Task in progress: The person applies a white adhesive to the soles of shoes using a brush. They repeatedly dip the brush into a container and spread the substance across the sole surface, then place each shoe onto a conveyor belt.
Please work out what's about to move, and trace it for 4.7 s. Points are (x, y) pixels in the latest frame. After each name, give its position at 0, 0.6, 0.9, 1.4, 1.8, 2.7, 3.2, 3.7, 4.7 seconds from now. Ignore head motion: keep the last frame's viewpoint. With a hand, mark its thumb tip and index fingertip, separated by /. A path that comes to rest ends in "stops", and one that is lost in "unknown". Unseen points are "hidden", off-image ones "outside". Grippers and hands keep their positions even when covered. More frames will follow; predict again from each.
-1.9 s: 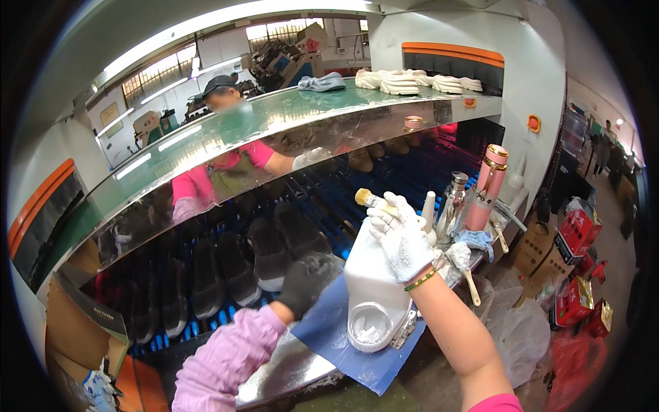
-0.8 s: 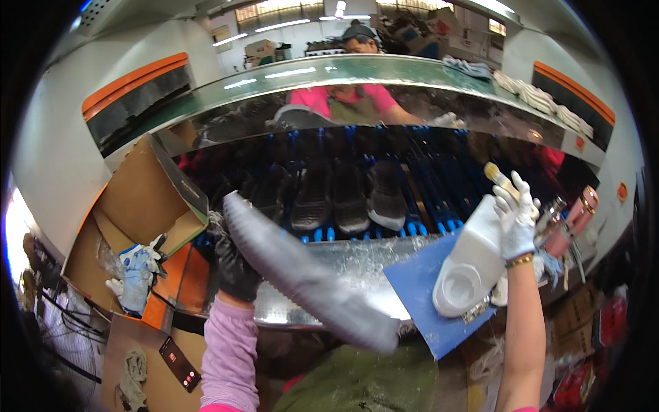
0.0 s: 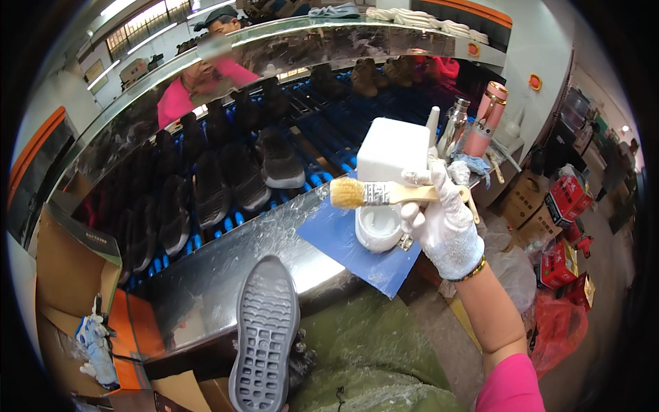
wooden-handled glue brush: (396, 194) (314, 290) (298, 321) (333, 352) (349, 343) (350, 360) (348, 341) (348, 319) (352, 348)
gray shoe sole: (265, 338) (291, 323) (295, 327) (308, 336) (328, 325) (321, 341) (330, 335) (329, 326) (315, 335)
left hand: (252, 343)/(279, 325) (265, 322)/(302, 308) (268, 328)/(312, 314) (301, 344)/(330, 328) (304, 332)/(346, 322) (310, 359)/(345, 334) (322, 346)/(341, 330) (310, 342)/(344, 329) (303, 350)/(340, 335)
right hand: (448, 172)/(412, 173) (346, 329)/(322, 309) (321, 340)/(306, 306) (356, 381)/(343, 340) (371, 381)/(353, 343) (371, 386)/(353, 369) (370, 361)/(355, 330) (383, 311)/(348, 295) (366, 362)/(375, 358)

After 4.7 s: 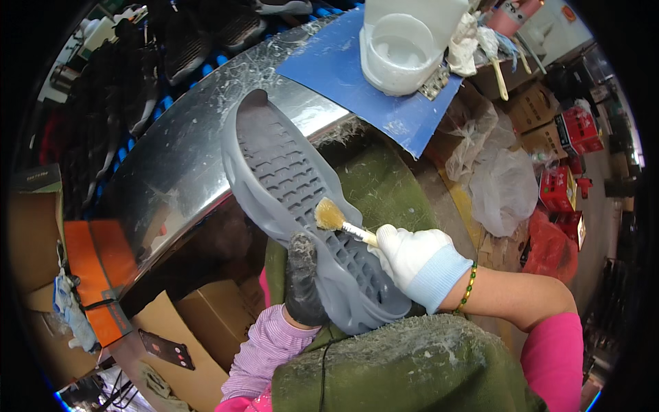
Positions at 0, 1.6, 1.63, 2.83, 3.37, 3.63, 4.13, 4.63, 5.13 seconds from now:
wooden-handled glue brush: (360, 233) (306, 131) (308, 136) (497, 26) (483, 36) (347, 62) (298, 93) (320, 163) (348, 173)
gray shoe sole: (309, 214) (307, 168) (306, 168) (285, 186) (295, 160) (294, 165) (288, 188) (288, 165) (284, 146)
left hand: (293, 241)/(343, 214) (264, 158)/(312, 136) (264, 159)/(312, 137) (229, 219)/(311, 195) (249, 197)/(312, 169) (257, 203)/(320, 181) (250, 231)/(305, 208) (261, 203)/(306, 186) (268, 175)/(309, 179)
right hand: (379, 254)/(391, 247) (326, 152)/(303, 120) (330, 158)/(305, 127) outside (473, 28)/(463, 34) (352, 35)/(340, 54) (286, 88)/(285, 99) (306, 175)/(311, 175) (317, 180)/(316, 195)

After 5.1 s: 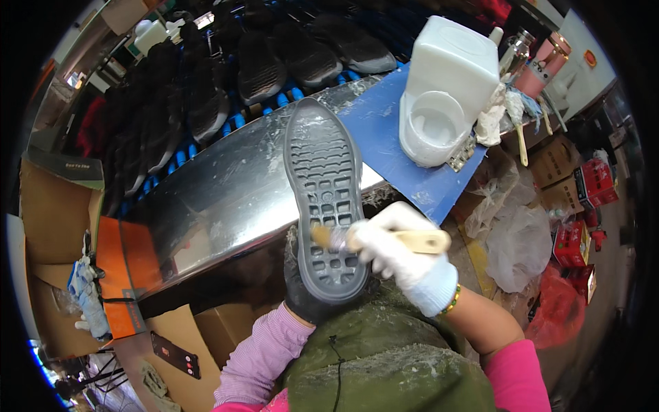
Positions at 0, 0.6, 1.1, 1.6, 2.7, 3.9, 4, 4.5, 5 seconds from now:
wooden-handled glue brush: (379, 240) (475, 139) (405, 221) (465, 115) (356, 139) (425, 208) (394, 227) (408, 227) (484, 109)
gray shoe sole: (324, 201) (333, 189) (344, 190) (327, 187) (330, 242) (273, 163) (254, 149) (301, 165) (334, 176)
crumpled white rag: (490, 117) (490, 117) (490, 117) (490, 117) (490, 117) (490, 117) (490, 117) (490, 117) (479, 98)
left hand: (307, 224)/(342, 233) (308, 223)/(349, 206) (336, 239)/(355, 216) (307, 234)/(342, 215) (302, 269)/(345, 259) (290, 245)/(306, 209) (282, 247)/(292, 217) (303, 260)/(325, 220) (289, 230)/(332, 209)
right hand: (354, 243)/(351, 254) (484, 122)/(475, 128) (391, 233)/(395, 222) (454, 109)/(455, 111) (339, 142)/(343, 134) (419, 190)/(421, 198) (384, 214)/(391, 226) (386, 225)/(393, 222) (477, 104)/(489, 97)

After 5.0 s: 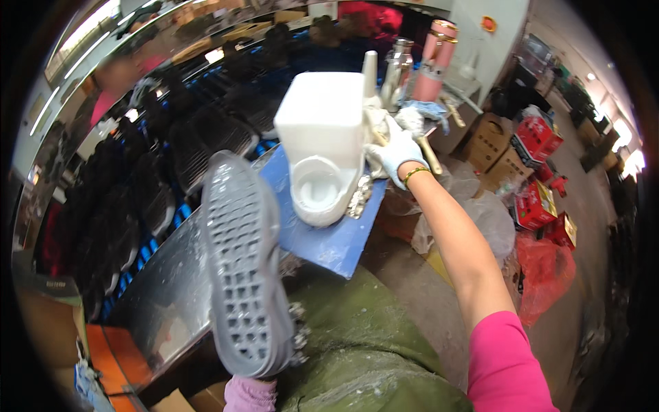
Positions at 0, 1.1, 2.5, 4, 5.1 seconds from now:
wooden-handled glue brush: (383, 139) (280, 334) (436, 106) (326, 177) (267, 371)
gray shoe sole: (245, 264) (235, 270) (229, 108) (199, 153) (199, 153)
gray shoe sole: hidden hidden hidden (233, 338) (255, 309)
crumpled white rag: (377, 129) (280, 359) (400, 134) stops
left hand: (223, 315)/(251, 291) (230, 325)/(256, 299) (252, 114)/(250, 106) (219, 334)/(228, 309) (257, 345)/(278, 326)
right hand: (374, 137)/(386, 124) (291, 343)/(264, 337) (437, 62)/(406, 102) (313, 170)/(311, 165) (254, 367)/(260, 365)

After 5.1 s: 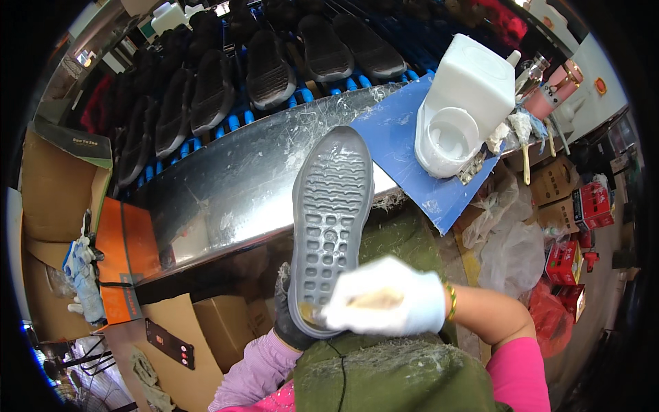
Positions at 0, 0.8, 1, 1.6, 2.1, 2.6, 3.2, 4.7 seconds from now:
wooden-handled glue brush: (350, 306) (362, 297) (358, 246) (477, 146) (395, 280) (460, 132) (412, 155) (419, 148)
gray shoe sole: (329, 232) (337, 222) (337, 218) (340, 201) (350, 204) (338, 210) (360, 225) (323, 185)
left hand: (317, 272)/(345, 259) (312, 256)/(339, 243) (312, 250)/(343, 246) (297, 235)/(342, 218) (324, 233)/(352, 216) (294, 236)/(336, 217) (345, 248)/(371, 229) (301, 183)/(336, 173)
right hand: (337, 298)/(342, 297) (357, 291)/(356, 292) (353, 245)/(350, 240) (479, 133)/(470, 135) (395, 276)/(389, 268) (445, 134)/(440, 125) (428, 149)/(416, 148) (394, 174)/(392, 172)

